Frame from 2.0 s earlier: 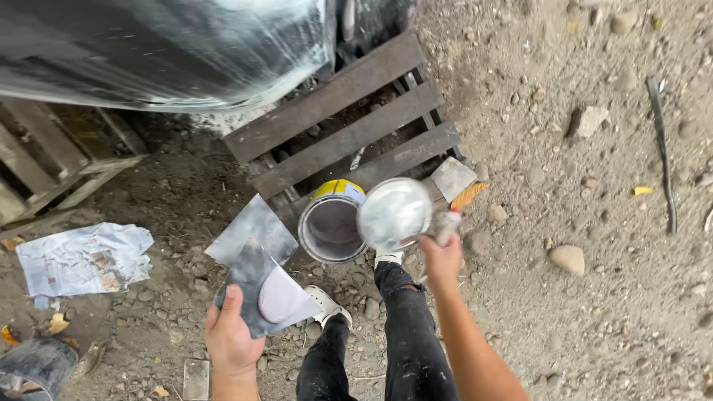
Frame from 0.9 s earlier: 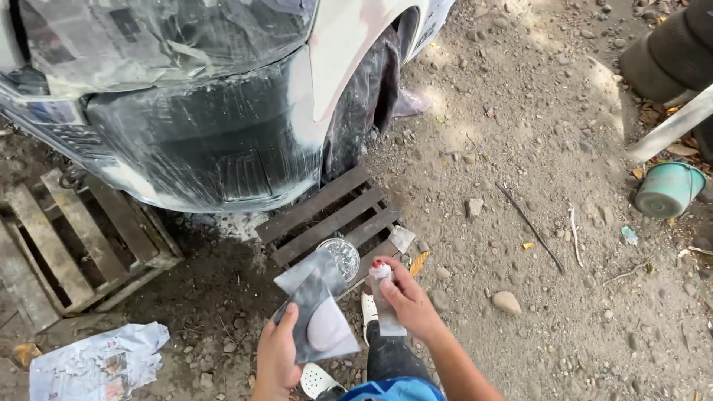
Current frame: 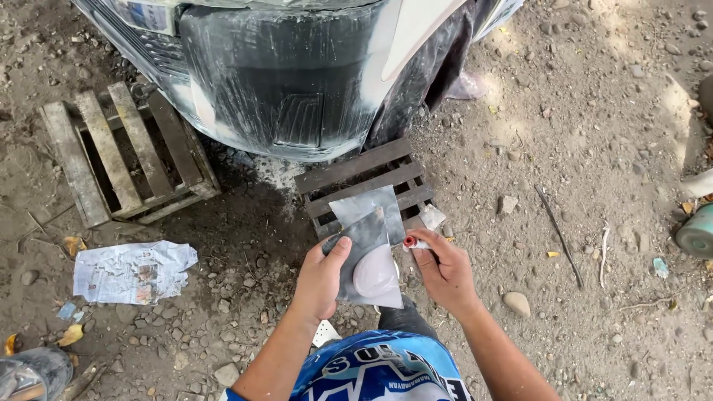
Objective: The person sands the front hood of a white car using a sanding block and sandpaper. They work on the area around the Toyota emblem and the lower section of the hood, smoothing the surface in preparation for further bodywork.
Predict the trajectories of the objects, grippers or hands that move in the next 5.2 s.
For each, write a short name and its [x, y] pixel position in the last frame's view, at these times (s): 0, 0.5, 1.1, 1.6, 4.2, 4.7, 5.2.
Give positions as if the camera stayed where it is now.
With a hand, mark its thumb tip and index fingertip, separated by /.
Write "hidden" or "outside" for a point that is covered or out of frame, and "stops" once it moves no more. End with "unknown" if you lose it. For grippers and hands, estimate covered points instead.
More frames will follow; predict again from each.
metal spreader with pink filler blob: [365, 262] [380, 265] [382, 271] [384, 262] outside outside outside
plain rectangular metal spreader: [369, 207] [386, 208] [387, 211] [379, 202] outside outside outside
left hand: [345, 241]/[355, 241] [365, 240]/[376, 242] [371, 243]/[379, 239] [365, 237]/[376, 237] outside outside outside
right hand: [417, 248]/[411, 233] [430, 249]/[420, 236] [429, 247]/[416, 234] [433, 230]/[422, 219] [117, 214]/[121, 222] [39, 82]/[61, 98] outside

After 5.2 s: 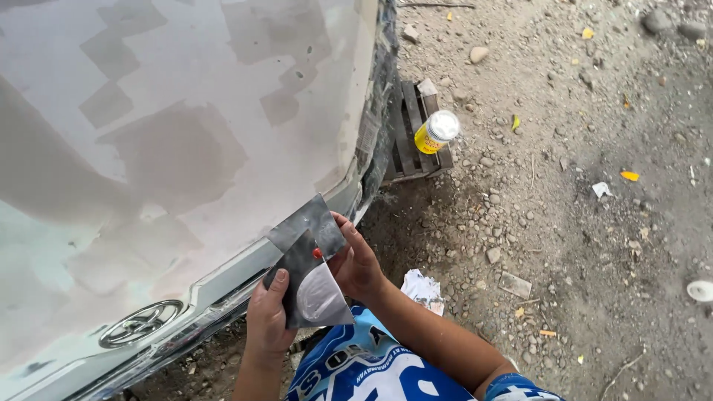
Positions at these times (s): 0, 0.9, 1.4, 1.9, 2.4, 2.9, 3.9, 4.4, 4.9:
metal spreader with pink filler blob: [311, 287] [470, 286] [478, 281] [433, 268] [308, 322] [175, 390] [206, 381] outside outside
plain rectangular metal spreader: [308, 226] [483, 232] [530, 228] [477, 233] [332, 288] [248, 397] [223, 380] outside outside
left hand: [280, 269]/[291, 253] [454, 259]/[460, 256] [459, 254]/[466, 248] [400, 255]/[408, 243] [301, 339]/[294, 310] outside/[179, 387] [184, 400]/[185, 373] outside/[170, 394] outside
right hand: [348, 228]/[326, 215] [507, 240]/[491, 226] [574, 224]/[534, 210] [496, 229]/[475, 206] [345, 317]/[315, 301] outside outside outside outside

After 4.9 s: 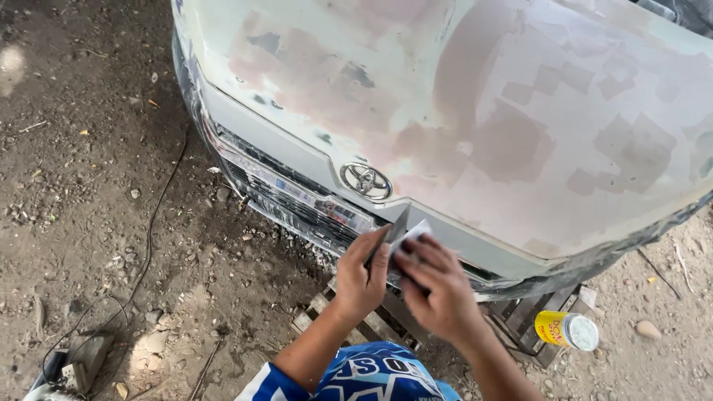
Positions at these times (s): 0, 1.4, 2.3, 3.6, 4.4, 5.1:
metal spreader with pink filler blob: [392, 233] [360, 227] [379, 223] [366, 230] [391, 233] [370, 237]
plain rectangular metal spreader: [411, 243] [394, 247] [389, 243] [403, 249] [413, 229] [433, 244]
left hand: [378, 242]/[382, 226] [351, 225]/[355, 211] [368, 234]/[375, 215] [355, 227]/[358, 217] [372, 234]/[376, 220] [348, 219]/[359, 214]
right hand: [406, 280]/[400, 251] [386, 278]/[381, 253] [377, 285]/[367, 261] [392, 284]/[383, 259] [409, 269]/[405, 238] [420, 280]/[415, 251]

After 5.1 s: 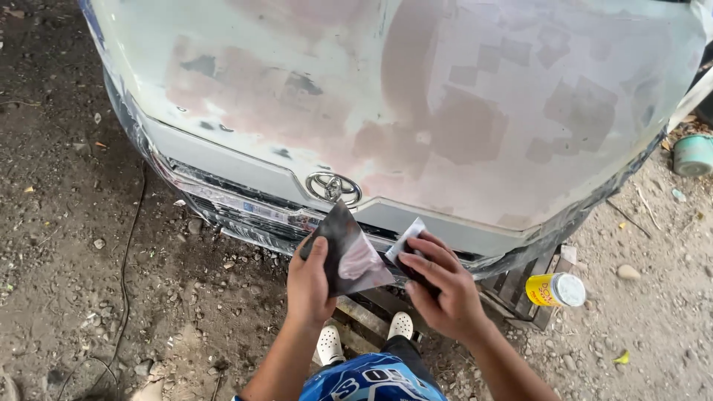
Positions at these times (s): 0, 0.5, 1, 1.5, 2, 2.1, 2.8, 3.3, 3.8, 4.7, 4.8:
metal spreader with pink filler blob: [346, 253] [346, 254] [352, 251] [362, 241] [360, 259] [347, 253] [347, 244] [349, 256] [344, 236] [356, 250] [354, 246]
plain rectangular metal spreader: [409, 250] [389, 261] [382, 271] [380, 248] [391, 273] [390, 258] [382, 259] [405, 257] [382, 270] [397, 257] [391, 263]
left hand: [321, 240]/[331, 231] [334, 251]/[332, 237] [332, 244]/[333, 232] [343, 258]/[347, 241] [331, 242]/[337, 231] [321, 242]/[332, 233] [334, 246]/[334, 234] [321, 246]/[334, 240] [334, 246]/[331, 226] [341, 249]/[341, 232] [340, 247]/[341, 232]
right hand: [403, 288]/[393, 261] [381, 300]/[370, 273] [383, 297]/[369, 265] [378, 295]/[365, 269] [396, 302]/[380, 277] [404, 292]/[389, 268] [380, 299]/[367, 279] [407, 290]/[394, 264] [386, 313]/[369, 294] [390, 301]/[376, 279] [391, 304]/[376, 282]

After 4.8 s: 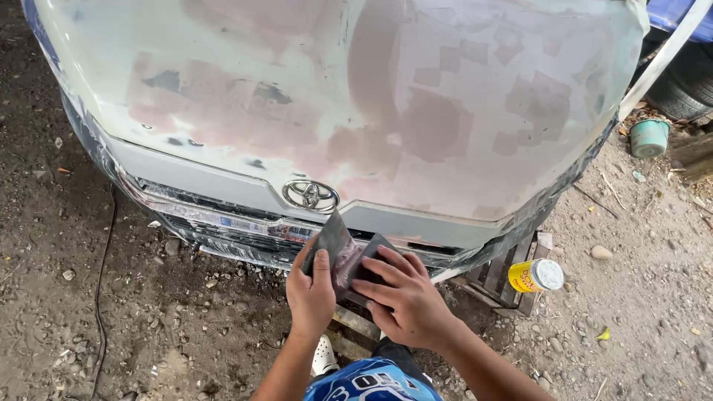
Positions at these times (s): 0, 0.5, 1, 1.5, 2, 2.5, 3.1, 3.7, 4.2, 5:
metal spreader with pink filler blob: [335, 251] [333, 263] [327, 248] [340, 248] [337, 248] [346, 268] [352, 251] [347, 252] [343, 246] [333, 261]
plain rectangular metal spreader: [371, 263] [392, 260] [371, 282] [373, 251] [371, 259] [382, 281] [369, 274] [404, 245] [387, 250] [388, 266]
left hand: [321, 253]/[321, 239] [311, 257]/[316, 245] [313, 264]/[309, 240] [318, 243]/[326, 234] [321, 254]/[325, 240] [322, 253]/[333, 245] [339, 262]/[340, 240] [319, 241]/[328, 233] [328, 246]/[328, 227] [310, 251]/[323, 243]
right hand: [375, 303]/[358, 283] [391, 290]/[379, 264] [382, 321]/[361, 303] [385, 289]/[371, 265] [375, 302]/[359, 282] [383, 308]/[367, 284] [371, 319]/[350, 300] [399, 286]/[383, 264] [375, 295]/[363, 276] [390, 290]/[376, 263]

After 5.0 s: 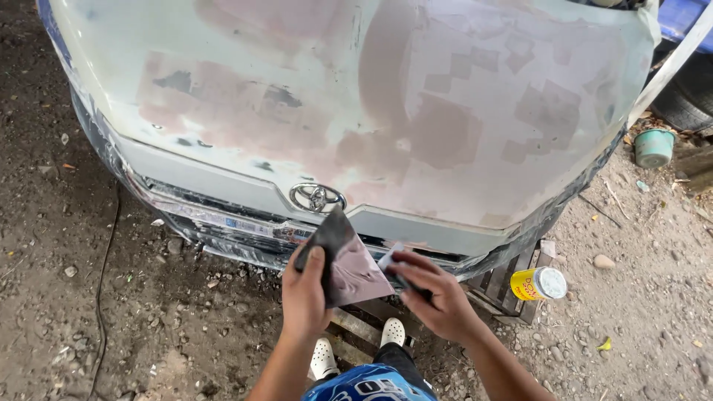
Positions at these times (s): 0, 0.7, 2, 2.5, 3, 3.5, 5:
metal spreader with pink filler blob: [343, 262] [358, 264] [343, 242] [347, 248] [358, 237] [373, 245] [386, 157]
plain rectangular metal spreader: [399, 268] [401, 279] [379, 277] [400, 243] [391, 251] [421, 253] [416, 160]
left hand: [320, 251]/[332, 244] [334, 250]/[343, 237] [333, 255]/[332, 233] [320, 239]/[328, 231] [340, 243]/[342, 229] [345, 229]/[358, 222] [377, 152]/[379, 148]
right hand: [400, 293]/[387, 265] [407, 305]/[389, 284] [386, 314]/[368, 296] [395, 287]/[383, 263] [392, 295]/[379, 274] [430, 283]/[414, 260] [414, 185]/[405, 163]

